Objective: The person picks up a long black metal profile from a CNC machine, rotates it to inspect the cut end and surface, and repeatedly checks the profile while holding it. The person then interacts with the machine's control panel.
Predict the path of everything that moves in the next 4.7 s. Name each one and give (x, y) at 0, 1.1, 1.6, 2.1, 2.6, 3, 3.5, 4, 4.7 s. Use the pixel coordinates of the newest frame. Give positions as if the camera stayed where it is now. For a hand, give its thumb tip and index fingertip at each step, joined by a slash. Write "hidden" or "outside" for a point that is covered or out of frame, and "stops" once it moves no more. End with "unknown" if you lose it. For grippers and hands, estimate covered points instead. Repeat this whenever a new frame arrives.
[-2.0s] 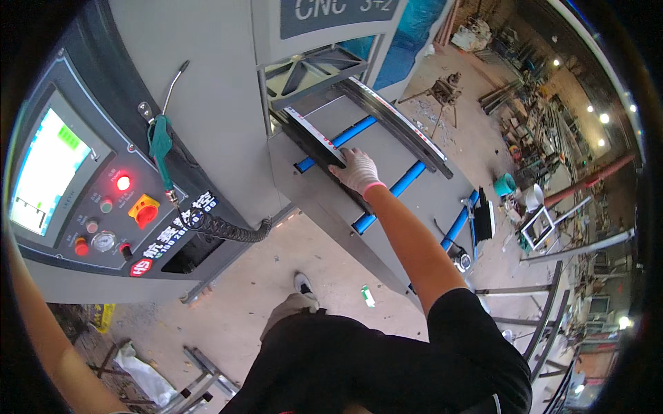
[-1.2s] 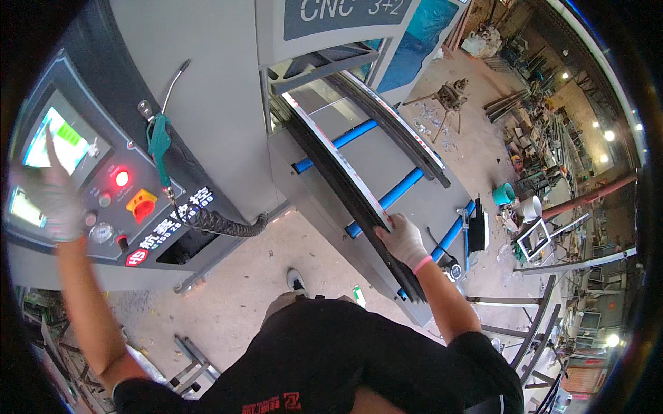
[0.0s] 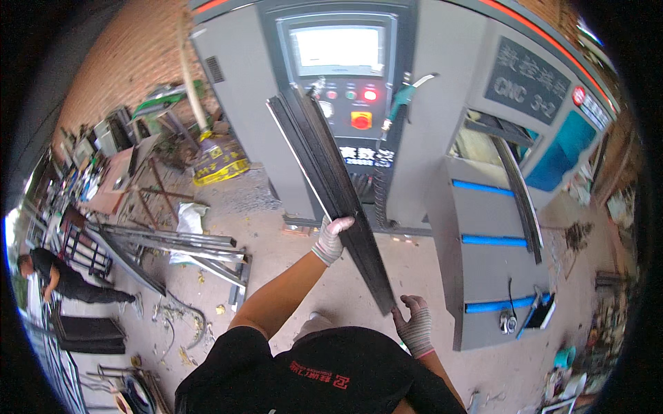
long black metal profile: (336, 197) (253, 197) (247, 196) (252, 208) (257, 239) (263, 254) (253, 268) (248, 274) (248, 276)
green air blow gun with coiled hose: (402, 98) (402, 98) (402, 98) (402, 98) (402, 98) (410, 103) (421, 109) (331, 184) (281, 239)
left hand: (348, 221)/(353, 204) (236, 245)/(257, 231) (238, 244)/(256, 230) (247, 239)/(255, 232) (254, 256)/(256, 256) (266, 256)/(260, 267) (256, 268)/(257, 279) (250, 268)/(243, 278) (249, 285)/(237, 272)
right hand: (395, 311)/(404, 298) (262, 131)/(266, 95) (263, 137)/(262, 127) (276, 180)/(274, 173) (389, 129)/(412, 130) (397, 115)/(405, 122) (411, 119)/(416, 123) (345, 209)/(349, 213) (302, 248)/(323, 248)

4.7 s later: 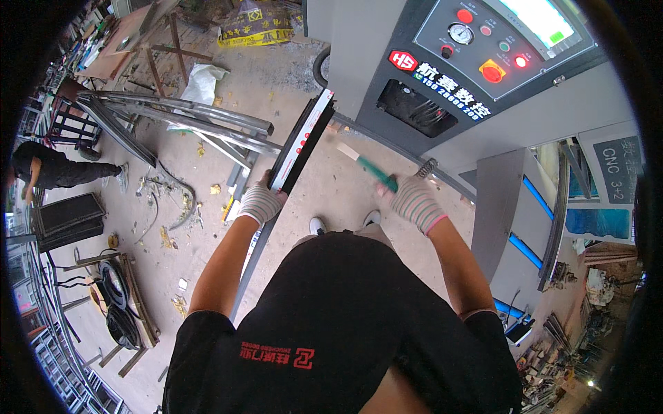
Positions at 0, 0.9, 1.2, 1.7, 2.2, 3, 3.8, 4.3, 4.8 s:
long black metal profile: (282, 181) (279, 193) (284, 200) (288, 196) (283, 195) (297, 177) (349, 176) (376, 187) (449, 215)
green air blow gun with coiled hose: (378, 174) (419, 142) (472, 153) (552, 115) (552, 92) hidden hidden (560, 119) (560, 119)
left hand: (283, 195)/(266, 171) (280, 215)/(261, 187) (281, 227)/(268, 199) (279, 225)/(275, 194) (278, 229)/(272, 202) (285, 213)/(300, 191) (318, 220)/(345, 216) (361, 246)/(366, 220) (405, 242)/(405, 222)
right hand: (378, 180)/(396, 185) (411, 153)/(430, 163) (455, 158)/(447, 169) (525, 107)/(520, 108) (524, 82)/(521, 87) (361, 152)/(364, 135) (469, 146)/(453, 136) (451, 202)/(451, 201) (467, 232)/(454, 229)

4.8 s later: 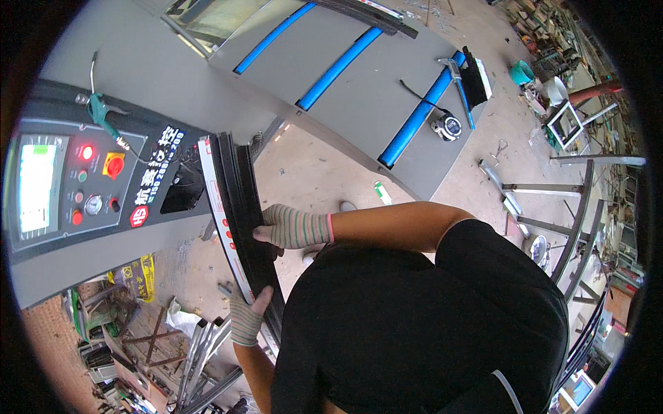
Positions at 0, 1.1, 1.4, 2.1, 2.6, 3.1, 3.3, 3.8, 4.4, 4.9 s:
long black metal profile: (245, 238) (275, 229) (288, 241) (307, 259) (310, 266) (313, 270) (309, 272) (281, 296) (262, 327) (263, 323)
short black profile piece with white film: (476, 81) (469, 36) (334, 97) (288, 178) (303, 171) (305, 173) (316, 165) (305, 207) (266, 290) (285, 295)
left hand: (266, 291)/(255, 276) (287, 285)/(254, 258) (293, 305)/(254, 277) (303, 328)/(258, 303) (288, 339)/(247, 314) (281, 344)/(239, 322) (274, 345)/(232, 328) (253, 365)/(212, 362) (245, 389)/(208, 397) (243, 383)/(207, 396)
right hand: (254, 233)/(254, 241) (483, 34)/(466, 31) (360, 93)/(346, 73) (327, 195)/(294, 139) (362, 210)/(302, 153) (371, 224)/(293, 163) (374, 224)/(298, 173) (330, 241)/(251, 210) (296, 290)/(213, 283) (308, 290)/(223, 286)

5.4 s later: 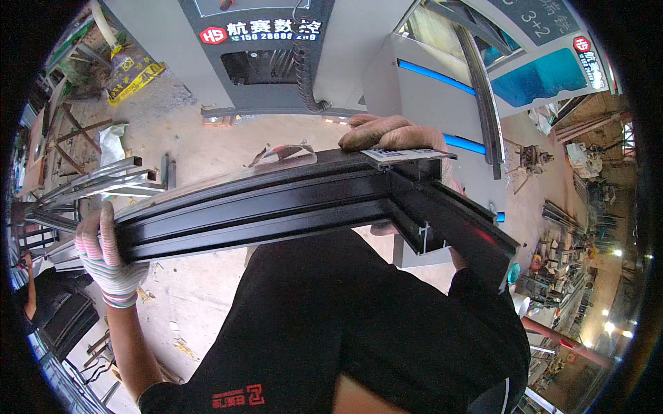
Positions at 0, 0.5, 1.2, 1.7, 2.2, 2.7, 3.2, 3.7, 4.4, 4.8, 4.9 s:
long black metal profile: (249, 210) (253, 207) (242, 209) (242, 211) (252, 208) (254, 210) (256, 203) (259, 183) (243, 126) (227, 115) (222, 118)
short black profile piece with white film: (437, 209) (443, 207) (436, 218) (435, 210) (442, 206) (444, 205) (445, 188) (435, 116) outside hidden hidden
left hand: (139, 234)/(106, 200) (139, 231)/(103, 193) (137, 230)/(98, 197) (140, 234)/(99, 203) (145, 233)/(105, 195) (149, 233)/(109, 194) (149, 227)/(120, 184) (155, 231)/(132, 176) (203, 264)/(193, 203) (209, 272)/(204, 222) (211, 273)/(210, 224)
right hand: (371, 228)/(381, 148) (375, 225)/(388, 144) (374, 231)/(384, 146) (366, 230)/(376, 144) (366, 228)/(377, 140) (369, 223)/(375, 142) (375, 226)/(372, 129) (393, 191)/(378, 106) unknown

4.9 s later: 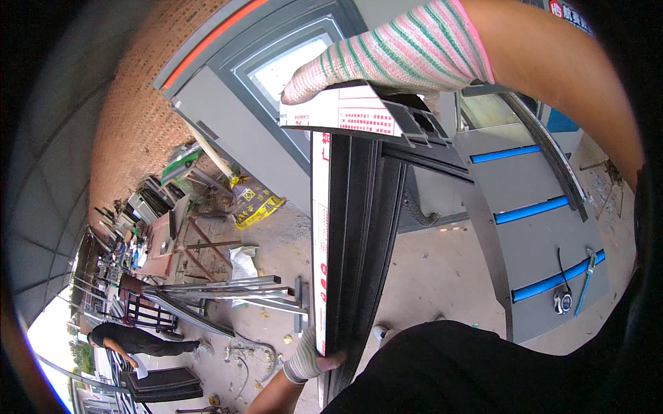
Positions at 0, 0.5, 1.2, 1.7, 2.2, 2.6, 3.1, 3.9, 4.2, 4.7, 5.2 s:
long black metal profile: (350, 248) (339, 261) (339, 253) (362, 243) (391, 267) (392, 274) (396, 275) (395, 276) (376, 267) (388, 279) (380, 293)
short black profile piece with white film: (365, 120) (344, 146) (311, 122) (325, 121) (325, 179) (309, 203) (305, 222) (309, 232) (338, 177) (414, 182) (448, 213)
left hand: (344, 355)/(347, 322) (349, 359)/(350, 318) (345, 358)/(351, 298) (351, 353)/(372, 300) (359, 363)/(389, 321) (360, 363)/(386, 328) (359, 369)/(386, 333) (360, 371)/(382, 332) (357, 363)/(362, 330) (347, 345)/(331, 309) (309, 333)/(292, 294)
right hand: (298, 78)/(305, 107) (247, 83)/(273, 116) (240, 49)/(291, 64) (240, 81)/(245, 124) (275, 144)/(279, 176) (250, 173)/(283, 195) (255, 190)/(283, 207) (246, 159)/(254, 197) (265, 129)/(253, 110) (406, 197)/(400, 170) (453, 286)/(424, 197)

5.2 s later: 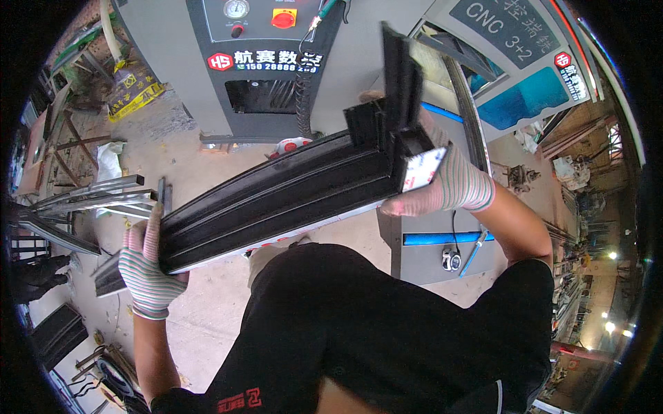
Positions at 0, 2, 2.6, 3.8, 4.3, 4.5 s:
long black metal profile: (267, 207) (244, 231) (257, 214) (251, 193) (263, 192) (266, 190)
short black profile piece with white film: (402, 129) (433, 222) (434, 191) (391, 146) stops
left hand: (177, 257)/(156, 200) (142, 238)/(109, 183) (147, 237)/(139, 169) (168, 260)/(174, 192) (175, 259)/(182, 194) (177, 259)/(187, 193)
right hand: (382, 218)/(373, 100) (379, 250)/(386, 174) (411, 200)/(380, 179) (403, 123)/(366, 116) (407, 119)/(361, 117) (395, 115)/(358, 121)

